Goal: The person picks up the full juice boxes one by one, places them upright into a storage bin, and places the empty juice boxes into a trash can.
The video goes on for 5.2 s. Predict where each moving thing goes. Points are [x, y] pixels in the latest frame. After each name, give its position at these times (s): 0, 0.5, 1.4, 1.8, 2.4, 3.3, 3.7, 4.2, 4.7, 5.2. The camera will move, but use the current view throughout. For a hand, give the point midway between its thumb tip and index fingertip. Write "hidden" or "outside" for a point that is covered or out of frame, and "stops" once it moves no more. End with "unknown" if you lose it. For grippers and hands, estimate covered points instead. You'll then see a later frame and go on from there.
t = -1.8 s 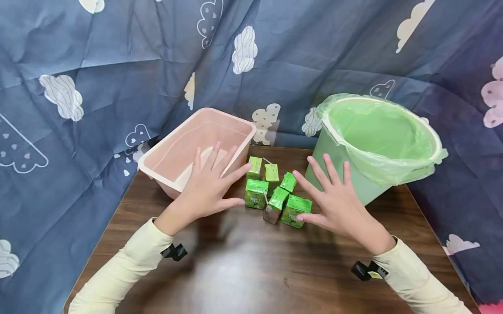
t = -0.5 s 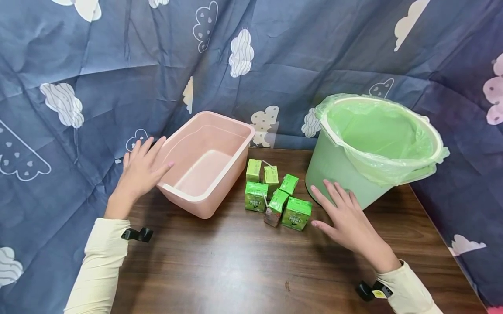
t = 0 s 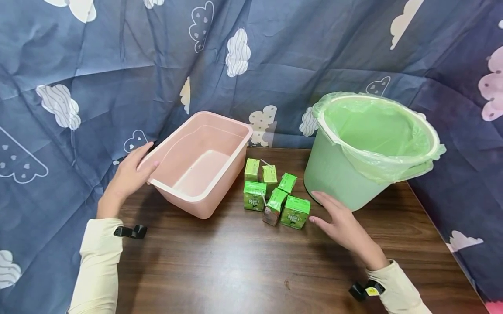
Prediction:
green juice box: [296, 212] [296, 212] [296, 212] [295, 213] [303, 203] [284, 168] [262, 142] [234, 131] [218, 131] [212, 134]
left hand: [163, 152] [157, 156] [160, 164] [162, 166] stops
right hand: [319, 206] [311, 206] [313, 207] [313, 207] [323, 196] [311, 158] [283, 132] [252, 119] [234, 120] [226, 121]

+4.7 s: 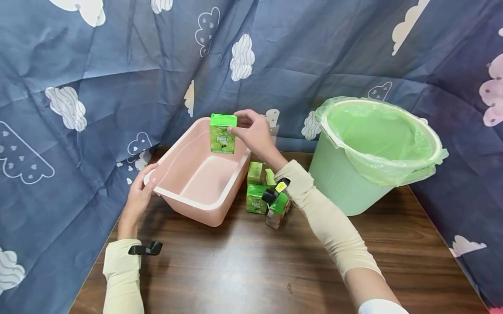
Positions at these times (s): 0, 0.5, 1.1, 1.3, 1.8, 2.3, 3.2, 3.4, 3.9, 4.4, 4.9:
green juice box: [223, 133] [217, 136] [218, 139] [217, 140] [213, 146] [213, 150] [211, 153] [211, 154] [212, 155] stops
right hand: [239, 122] [231, 124] [229, 129] [228, 129] [227, 137] [227, 143] [224, 148] [225, 150] [227, 150] [219, 134] [230, 121]

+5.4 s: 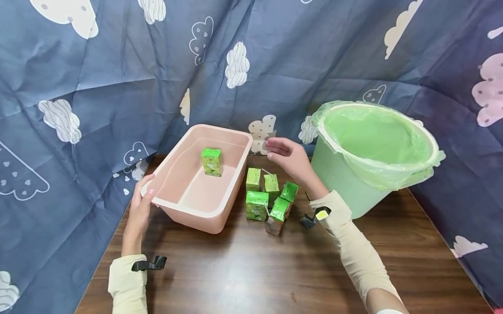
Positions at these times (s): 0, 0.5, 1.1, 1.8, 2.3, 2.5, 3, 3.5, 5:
green juice box: [289, 194] [289, 194] [289, 194] [289, 194] [289, 194] [289, 194] [291, 194] [293, 178] [253, 144]
right hand: [275, 148] [299, 176] [302, 192] [299, 192] [299, 191] [299, 191] [302, 189] [308, 170] [269, 130]

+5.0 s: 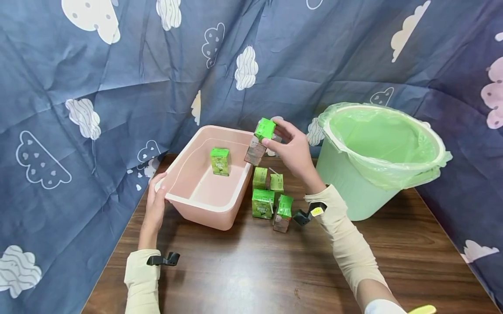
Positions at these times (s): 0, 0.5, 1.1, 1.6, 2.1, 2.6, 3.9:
green juice box: [260, 141] [231, 134] [206, 147] [200, 152] [202, 165] [208, 170] [203, 173]
right hand: [275, 129] [243, 119] [216, 132] [207, 145] [207, 158] [214, 164] [214, 167]

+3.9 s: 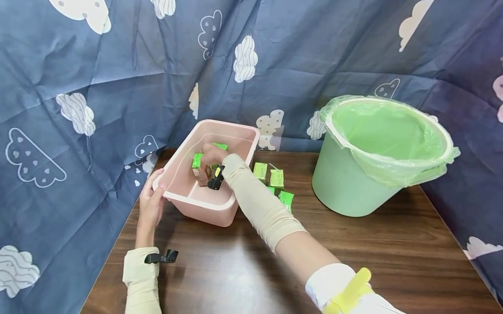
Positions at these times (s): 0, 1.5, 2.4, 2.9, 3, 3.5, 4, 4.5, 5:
green juice box: [285, 203] [285, 203] [285, 203] [278, 210] [278, 210] [279, 210] [283, 211] [284, 201] [285, 186]
right hand: [213, 163] [279, 147] [303, 196] [292, 202] [293, 202] [293, 202] [296, 201] [300, 191] [308, 174]

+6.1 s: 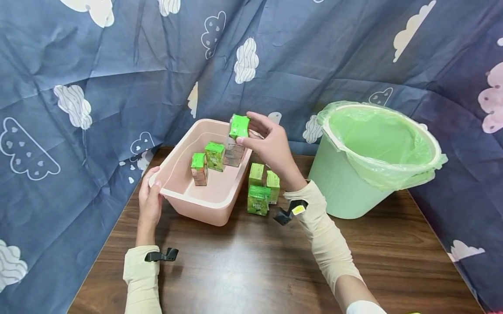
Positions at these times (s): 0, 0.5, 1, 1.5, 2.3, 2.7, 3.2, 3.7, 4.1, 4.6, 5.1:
green juice box: [237, 140] [222, 146] [217, 156] [219, 169] stops
right hand: [251, 126] [233, 130] [225, 148] [230, 160] [228, 166] [228, 167] [223, 165] [222, 149] [277, 115] [350, 119] [453, 129]

